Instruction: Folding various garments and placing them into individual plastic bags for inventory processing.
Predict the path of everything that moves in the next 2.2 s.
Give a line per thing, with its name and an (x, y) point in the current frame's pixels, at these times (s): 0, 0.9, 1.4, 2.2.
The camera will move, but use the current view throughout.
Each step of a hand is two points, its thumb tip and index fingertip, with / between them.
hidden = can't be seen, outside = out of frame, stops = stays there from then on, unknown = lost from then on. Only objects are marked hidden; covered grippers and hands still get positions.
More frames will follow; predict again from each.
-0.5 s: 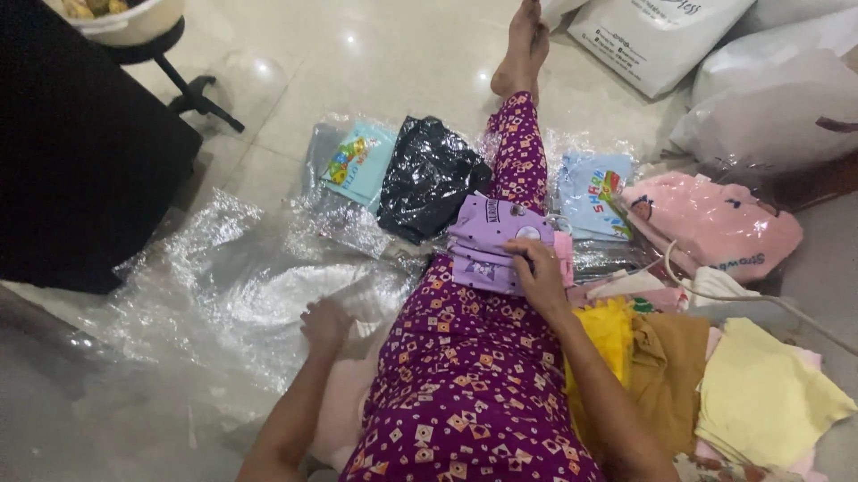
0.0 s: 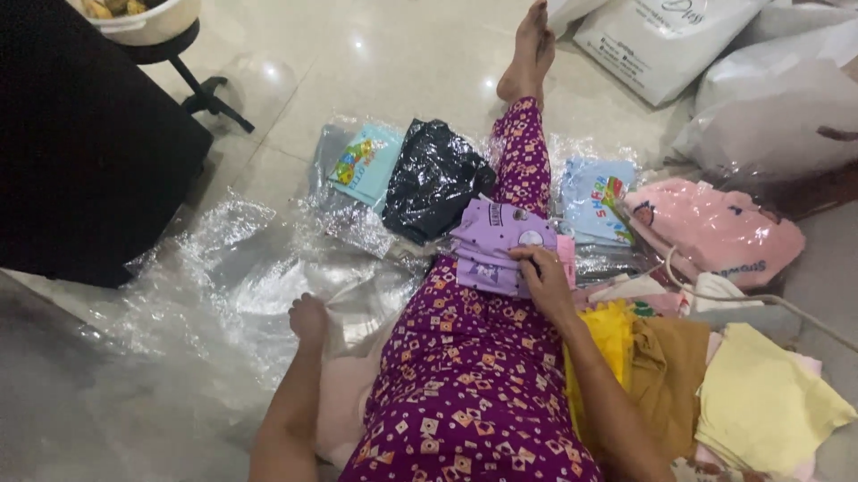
clear plastic bag: (308, 265) (365, 192) (452, 173) (486, 185)
left hand: (319, 303)/(310, 306) (350, 240)/(354, 237) (502, 265)/(486, 221) (447, 184)/(447, 181)
right hand: (523, 265)/(512, 259) (463, 278)/(459, 237) (524, 236)/(509, 227) (495, 287)/(499, 260)

